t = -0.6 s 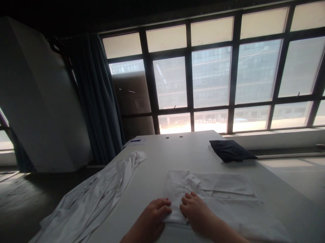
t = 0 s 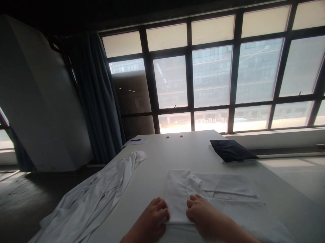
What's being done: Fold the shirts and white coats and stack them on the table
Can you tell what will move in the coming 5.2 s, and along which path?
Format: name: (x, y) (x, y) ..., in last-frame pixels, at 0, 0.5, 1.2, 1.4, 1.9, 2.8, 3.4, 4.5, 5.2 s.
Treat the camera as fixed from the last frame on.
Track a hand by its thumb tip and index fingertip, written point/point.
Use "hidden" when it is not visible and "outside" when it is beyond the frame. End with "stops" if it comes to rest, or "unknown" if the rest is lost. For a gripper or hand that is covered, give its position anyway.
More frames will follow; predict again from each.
white shirt: (216, 201) (216, 202) (217, 202) (218, 203) (215, 212) (213, 213) (215, 212) (202, 204) (201, 203)
left hand: (157, 227)/(168, 222) (162, 227)/(177, 223) (168, 235)/(176, 230) (172, 235)/(175, 233) (157, 192)/(158, 190) (161, 194)/(161, 199) (160, 194)/(160, 200) (175, 232)/(173, 196) (172, 237)/(174, 204)
right hand: (196, 225)/(193, 226) (198, 230)/(194, 229) (189, 216)/(189, 218) (180, 222)/(174, 201) outside/(173, 241) (180, 190)/(178, 188) (181, 188)/(180, 185) (174, 198)/(170, 188) (191, 187)/(190, 177)

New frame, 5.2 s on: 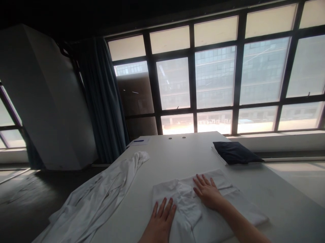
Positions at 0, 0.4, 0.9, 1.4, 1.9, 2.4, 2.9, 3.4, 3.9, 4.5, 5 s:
white shirt: (204, 206) (206, 206) (205, 206) (205, 206) (205, 204) (207, 203) (209, 205) (204, 208) (202, 207) (201, 213) (197, 213)
left hand: (175, 239)/(177, 206) (178, 241)/(177, 205) (176, 233)/(177, 206) (178, 232)/(180, 208) (199, 225)/(192, 191) (213, 228)/(201, 189) (241, 236)/(226, 191) (183, 190)/(184, 184) (172, 181)/(177, 187) (177, 185)/(177, 187) (175, 184)/(174, 189)
right hand: (194, 189)/(193, 179) (233, 184)/(231, 178) (229, 182)/(232, 186) (230, 181)/(226, 179) (235, 185)/(223, 173) (228, 173)/(217, 159) (217, 187)/(207, 165) (208, 190)/(199, 169) (184, 219)/(177, 190) (200, 181)/(196, 179) (207, 183)/(210, 191)

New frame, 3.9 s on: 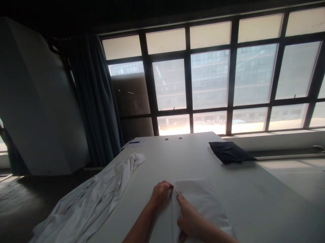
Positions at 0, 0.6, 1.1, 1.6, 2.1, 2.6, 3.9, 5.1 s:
white shirt: (199, 208) (198, 213) (194, 214) (190, 215) (189, 215) (187, 213) (176, 191) (173, 195)
left hand: (169, 183)/(173, 188) (174, 187)/(173, 189) (171, 186)/(170, 191) (170, 184)/(169, 190) (169, 189)/(168, 190) (185, 217)/(184, 201) (175, 206)/(181, 209) (163, 231)/(170, 232)
right hand: (182, 221)/(174, 192) (197, 182)/(193, 179) (203, 183)/(206, 191) (200, 183)/(203, 192) (197, 190)/(195, 186) (187, 199)/(182, 189) (205, 203)/(194, 199) (197, 211)/(190, 211)

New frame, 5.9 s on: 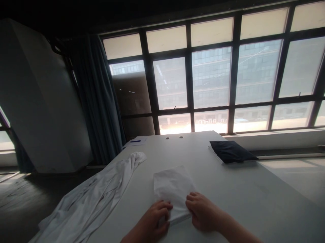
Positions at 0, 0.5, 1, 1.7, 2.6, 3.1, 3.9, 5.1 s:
white shirt: (175, 192) (184, 201) (185, 201) (186, 204) (186, 216) (185, 216) (188, 212) (176, 187)
left hand: (168, 226)/(170, 224) (165, 216)/(166, 208) (163, 202)/(163, 198) (162, 202)/(167, 199) (176, 230)/(175, 201) (164, 198)/(165, 189) (186, 241)/(194, 233) (156, 211)/(165, 199)
right hand: (195, 218)/(190, 215) (188, 218)/(187, 220) (177, 233)/(172, 205) (184, 211)/(179, 192) (188, 203)/(185, 189) (198, 186)/(200, 188) (201, 184)/(201, 186) (199, 207)/(187, 195)

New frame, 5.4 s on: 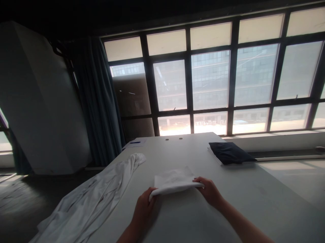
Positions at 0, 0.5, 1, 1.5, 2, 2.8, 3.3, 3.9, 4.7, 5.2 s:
white shirt: (175, 182) (180, 203) (181, 206) (186, 209) (179, 195) (179, 188) (180, 185) (179, 185) (194, 180) (236, 161)
left hand: (157, 193)/(159, 192) (149, 179)/(153, 184) (177, 226)/(178, 204) (181, 231)/(188, 215) (178, 226)/(176, 205) (170, 216)/(177, 210) (166, 211)/(173, 202) (167, 204)/(169, 199) (167, 203)/(164, 195) (172, 205)/(171, 200)
right hand: (196, 185)/(194, 184) (200, 167)/(201, 167) (180, 208)/(177, 195) (189, 193)/(188, 182) (186, 224)/(180, 214) (182, 219)/(181, 211) (184, 200)/(182, 198) (188, 201)/(181, 196) (201, 172)/(197, 171) (230, 140)/(231, 142)

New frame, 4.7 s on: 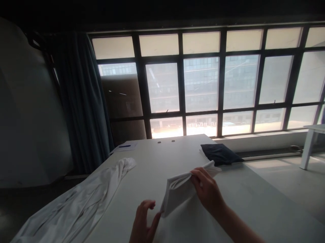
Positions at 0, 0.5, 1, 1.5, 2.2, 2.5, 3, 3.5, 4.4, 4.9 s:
white shirt: (185, 187) (227, 164) (220, 151) stops
crumpled white coat: (86, 205) (86, 205) (86, 205) (86, 205) (86, 205) (77, 215) (89, 214) (135, 219) (169, 209) (180, 204)
left hand: (157, 213)/(154, 204) (162, 215)/(162, 210) unknown
right hand: (193, 177)/(189, 176) (221, 142)/(221, 144) (226, 155)/(225, 156) (201, 189)/(202, 180) (184, 204)/(186, 191) (184, 204)/(185, 191) (185, 200)/(185, 189) (176, 222)/(170, 215) (197, 177)/(197, 179) (172, 211)/(173, 201)

